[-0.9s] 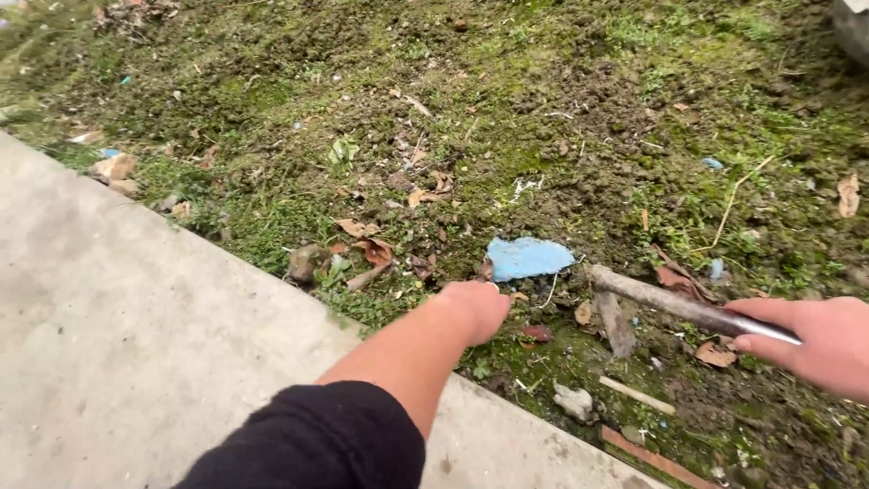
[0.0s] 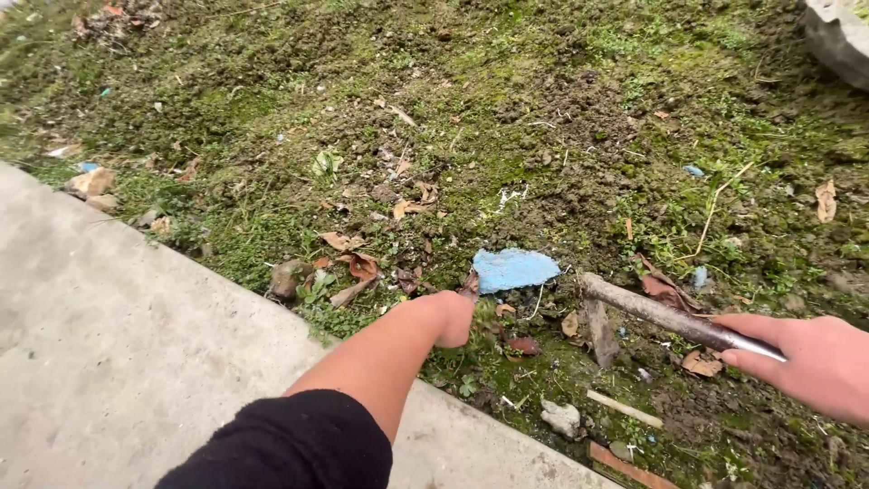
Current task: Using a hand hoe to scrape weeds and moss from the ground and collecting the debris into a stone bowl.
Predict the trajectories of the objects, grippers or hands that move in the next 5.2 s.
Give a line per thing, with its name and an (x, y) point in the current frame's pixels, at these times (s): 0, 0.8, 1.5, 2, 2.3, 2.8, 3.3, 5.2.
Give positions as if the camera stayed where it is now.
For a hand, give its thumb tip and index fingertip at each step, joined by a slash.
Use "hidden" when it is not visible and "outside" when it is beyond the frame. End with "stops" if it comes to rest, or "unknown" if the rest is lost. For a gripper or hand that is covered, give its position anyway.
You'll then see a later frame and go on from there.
hand hoe with wooden handle: (660, 314) (664, 312) (672, 304) (675, 309) (674, 309) (668, 310) (668, 309) (686, 309)
clump of green weeds: (475, 333) (452, 313) (467, 340) (478, 359) (470, 326) (473, 310) (475, 319) hidden
left hand: (447, 327)/(461, 325) (423, 302)/(438, 303) (442, 365)/(462, 346) (440, 370)/(440, 380) (429, 334)/(433, 336) (437, 309)/(468, 284) (455, 329)/(456, 332) (432, 360)/(453, 354)
right hand: (726, 349)/(719, 315) (732, 355)/(719, 316) (745, 349)/(734, 313) (744, 352)/(734, 313) (745, 352)/(734, 315) (740, 352)/(737, 320) (739, 352)/(738, 317) (751, 355)/(752, 318)

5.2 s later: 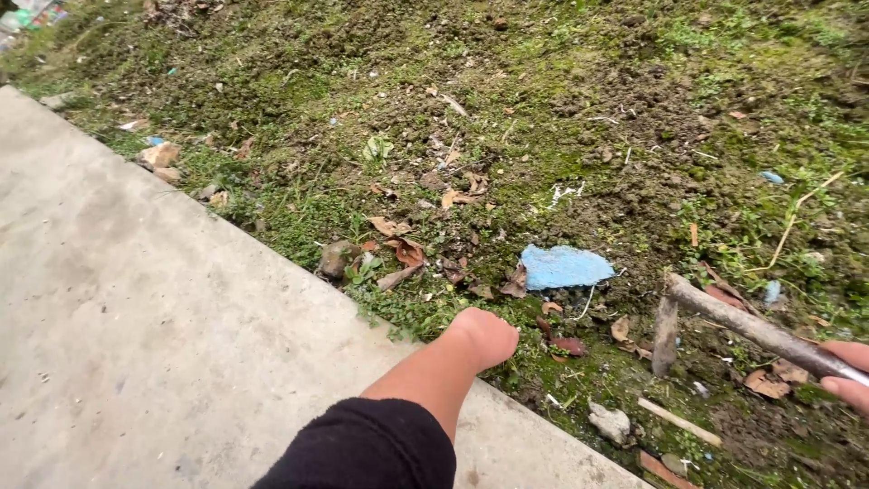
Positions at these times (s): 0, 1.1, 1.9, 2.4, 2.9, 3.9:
hand hoe with wooden handle: (743, 323) (744, 331) (736, 333) (748, 333) (747, 340) (713, 323)
clump of green weeds: hidden hidden (499, 269) (518, 326) (522, 319) (477, 290)
left hand: (474, 349)/(495, 345) (466, 355)/(476, 335) (471, 279)/(485, 258) (491, 337)/(498, 322) (492, 338)/(493, 340) (489, 294)/(468, 259)
right hand: (813, 379)/(818, 340) (815, 385)/(820, 351) (808, 391)/(807, 355) (821, 388)/(821, 356) (823, 397)/(818, 361) (782, 383)/(787, 343)

